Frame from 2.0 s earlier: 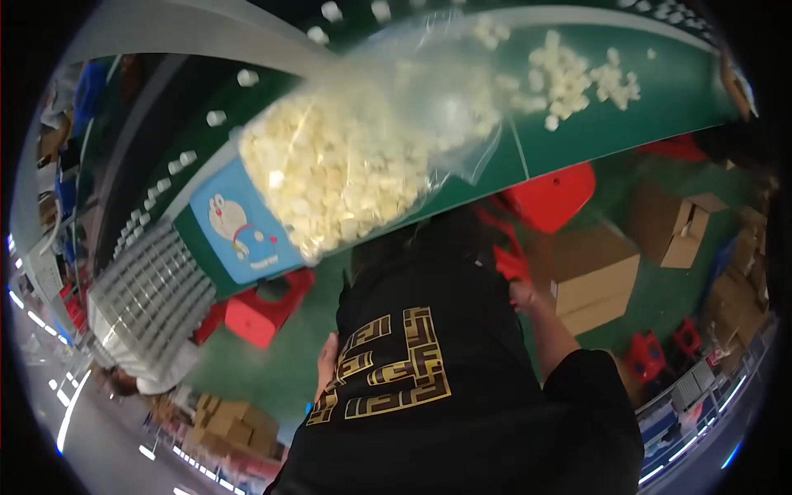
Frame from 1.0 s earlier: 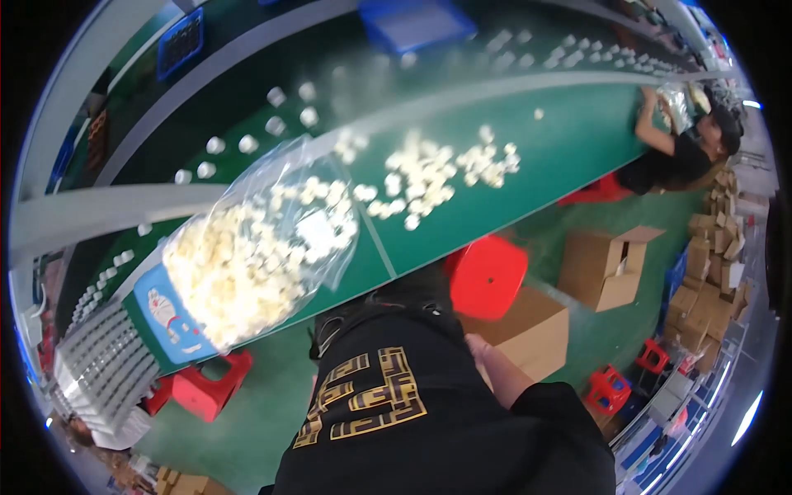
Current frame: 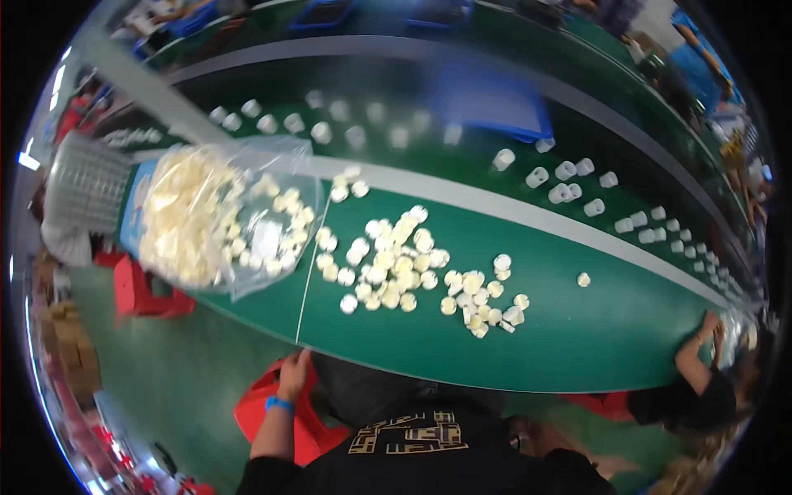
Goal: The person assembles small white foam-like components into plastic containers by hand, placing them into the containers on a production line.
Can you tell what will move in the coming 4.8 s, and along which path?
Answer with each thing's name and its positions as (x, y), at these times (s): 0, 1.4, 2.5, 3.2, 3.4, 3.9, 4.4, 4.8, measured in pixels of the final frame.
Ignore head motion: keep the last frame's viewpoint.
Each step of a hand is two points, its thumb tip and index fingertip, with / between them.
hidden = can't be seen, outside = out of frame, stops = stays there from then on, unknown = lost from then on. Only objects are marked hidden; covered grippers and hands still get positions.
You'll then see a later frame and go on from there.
white plastic container: hidden hidden (373, 274) (394, 264) (396, 269) (425, 289) (422, 313) (424, 310)
white round insert: (583, 280) (583, 280) (571, 275) (567, 268) (566, 269) (439, 306) (424, 334) (426, 323)
left hand: (312, 352)/(310, 364) (352, 147)/(348, 133) (377, 290)/(374, 257) (397, 283)/(396, 247) (399, 288)/(397, 251) (420, 306)/(431, 269) (413, 323)/(430, 292) (413, 318)/(433, 291)

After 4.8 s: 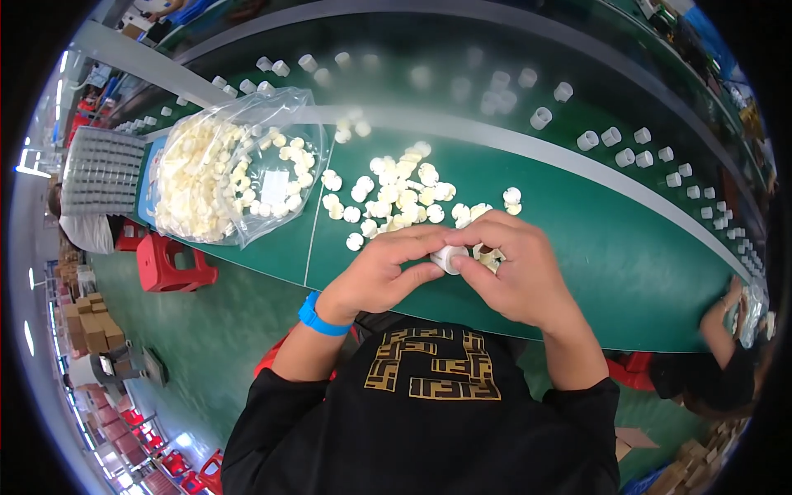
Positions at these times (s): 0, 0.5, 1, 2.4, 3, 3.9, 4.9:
white plastic container: (448, 259) (452, 256) (370, 104) hidden hidden hidden hidden
white round insert: (454, 260) (457, 256) (371, 101) hidden hidden hidden hidden
white plastic container: hidden hidden hidden (403, 191) (449, 231) (469, 259) (491, 298)
white round insert: hidden hidden hidden (495, 180) (457, 231) (472, 254) (489, 296)
left hand: (436, 269)/(457, 236) (440, 268)/(464, 236) (381, 115)/(376, 91) (403, 210)/(399, 172) (435, 234)/(451, 202) (447, 257)/(475, 230) (460, 299)/(492, 280)
right hand: (462, 258)/(451, 237) (463, 249)/(461, 238) (503, 196)/(503, 183) (494, 186)/(499, 169) (468, 253)/(468, 230) (475, 281)/(473, 261) (492, 318)/(490, 299)

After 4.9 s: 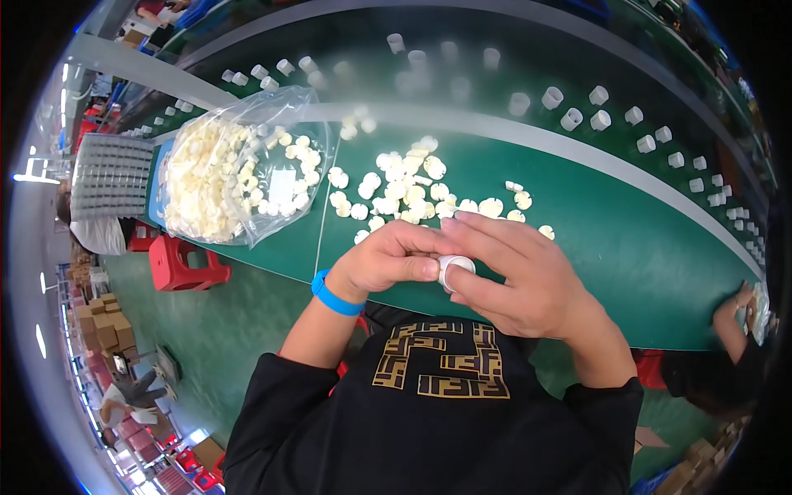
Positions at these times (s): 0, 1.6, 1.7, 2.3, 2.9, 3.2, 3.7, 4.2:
white plastic container: (454, 272) (476, 288) (476, 286) (463, 160) (469, 164) stops
white round insert: (459, 272) (484, 282) (488, 278) (574, 217) stops
white plastic container: hidden hidden hidden hidden hidden hidden (438, 210) (469, 261)
white plastic container: hidden hidden hidden hidden hidden hidden (441, 239) (469, 287)
left hand: (432, 276)/(465, 259) (464, 297)/(478, 286) (466, 296)/(481, 281) (462, 174)/(463, 146) (376, 88)/(366, 46) (385, 78)/(380, 59) (446, 244)/(451, 216) (471, 305)/(491, 259)
right hand: (462, 293)/(455, 273) (492, 282)/(493, 276) (497, 278)/(500, 272) (538, 145)/(538, 111) (476, 113)/(471, 84) (460, 109)/(455, 89) (604, 203)/(613, 179) (553, 213)/(563, 187)

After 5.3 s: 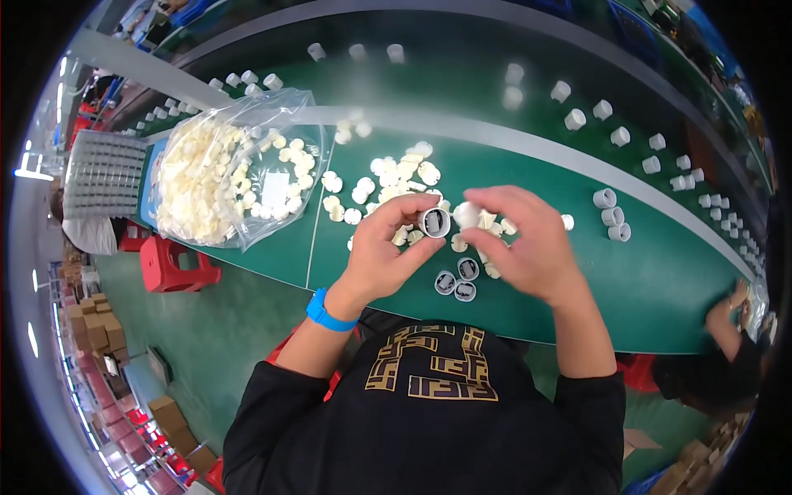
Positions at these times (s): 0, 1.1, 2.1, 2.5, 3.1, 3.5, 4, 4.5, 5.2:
white plastic container: (434, 222) (494, 262) (448, 97) (458, 73) stops
white round insert: (567, 223) (567, 223) (567, 223) (569, 223) (568, 223) (573, 222) (516, 264) (485, 262) (495, 231)
white round insert: (467, 215) (544, 273) (459, 96) (464, 70) stops
white plastic container: (468, 269) (468, 269) (468, 269) (468, 269) (472, 265) (446, 229) (483, 251) (473, 258) (490, 232)
left hand: (437, 239)/(433, 199) (471, 276)/(481, 234) (427, 113)/(425, 87) (431, 115)/(436, 78) (480, 275)/(467, 259) (440, 225)/(453, 201) (484, 267)/(495, 229) (471, 273)/(485, 235) (486, 241)/(498, 209)
right hand: (469, 235)/(471, 196) (491, 264)/(489, 242) (580, 221)/(585, 208) (567, 236)/(571, 223) (563, 233)/(573, 216) (566, 230)/(577, 215) (511, 283)/(522, 247) (483, 281)/(491, 250) (506, 237)/(512, 229)

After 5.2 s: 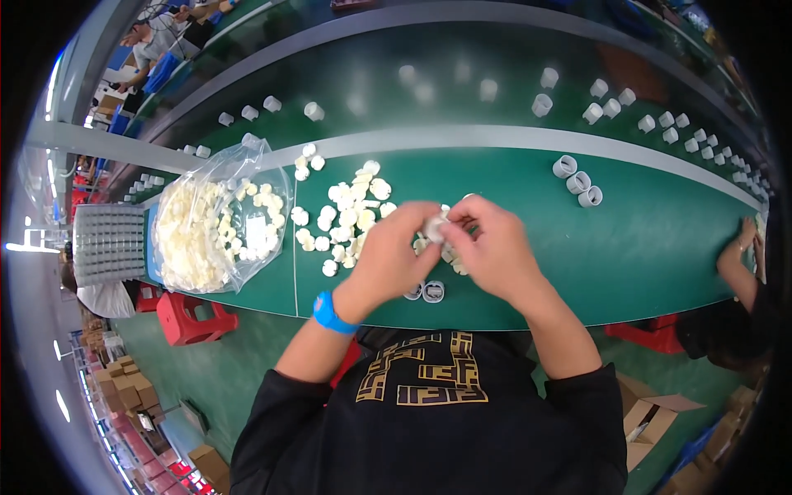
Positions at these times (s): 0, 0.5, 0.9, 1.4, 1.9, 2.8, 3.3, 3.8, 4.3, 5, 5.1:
white round insert: (437, 228) (376, 100) hidden hidden hidden hidden hidden hidden hidden hidden hidden
white plastic container: (436, 229) (375, 102) hidden hidden hidden hidden hidden hidden hidden hidden hidden
white plastic container: (564, 166) (564, 166) (564, 166) (440, 212) (429, 314) (442, 366) (463, 359) (470, 287) hidden hidden hidden
white round insert: hidden (497, 223) (530, 220) (530, 220) (443, 319) (447, 375) (467, 357) (474, 282) hidden hidden hidden
white plastic container: hidden hidden hidden hidden hidden hidden hidden hidden hidden (431, 156) (429, 190)
white round insert: hidden hidden hidden hidden hidden hidden hidden hidden (487, 240) (511, 230) (511, 229)
left hand: (433, 239)/(435, 206) (376, 105)/(372, 84) (547, 172)/(560, 145) (441, 235)/(433, 191) (426, 324)/(433, 287) (434, 369)/(446, 336) (452, 362)/(467, 332) (463, 299)/(472, 270) (419, 104)/(418, 78) (435, 171)/(432, 138) (436, 209)/(428, 174)
right hand: (449, 230)/(453, 221) (499, 225)/(501, 215) (542, 237)/(540, 226) (531, 230)/(532, 212) (448, 332)/(440, 310) (455, 384)/(447, 374) (472, 355)/(474, 347) (486, 288)/(484, 273) (489, 258)/(490, 238) (508, 239)/(517, 221) (510, 238)/(517, 216)

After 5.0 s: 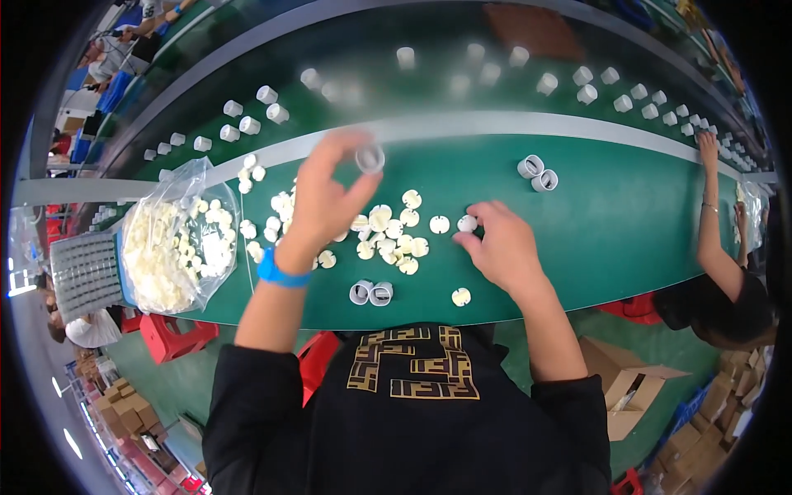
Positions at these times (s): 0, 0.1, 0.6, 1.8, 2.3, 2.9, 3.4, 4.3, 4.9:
white plastic container: (530, 166) (530, 166) (530, 166) (530, 166) (530, 166) (480, 169) (410, 262) (398, 306) (411, 305)
white plastic container: (369, 158) (369, 195) (400, 285) (398, 180) hidden hidden hidden hidden hidden
white round insert: (467, 224) (467, 223) (402, 297) (400, 179) hidden hidden hidden hidden hidden
white round insert: (460, 297) (460, 297) (460, 297) (460, 297) (465, 284) (471, 264) (476, 263) (403, 311) (417, 307)
left hand: (375, 173)/(369, 139) (378, 215)/(367, 178) (396, 300)/(400, 266) (399, 195)/(395, 171) (394, 105)/(396, 72) (467, 182)/(472, 151) (409, 274)/(402, 241) (392, 316)/(409, 272) (403, 312)/(420, 274)
right hand: (464, 234)/(472, 214) (466, 232)/(472, 209) (408, 312)/(404, 287) (472, 248)/(477, 235) (471, 293)/(475, 291) (472, 268)/(483, 258) (468, 265)/(482, 252) (406, 334)/(401, 305) (422, 307)/(421, 293)

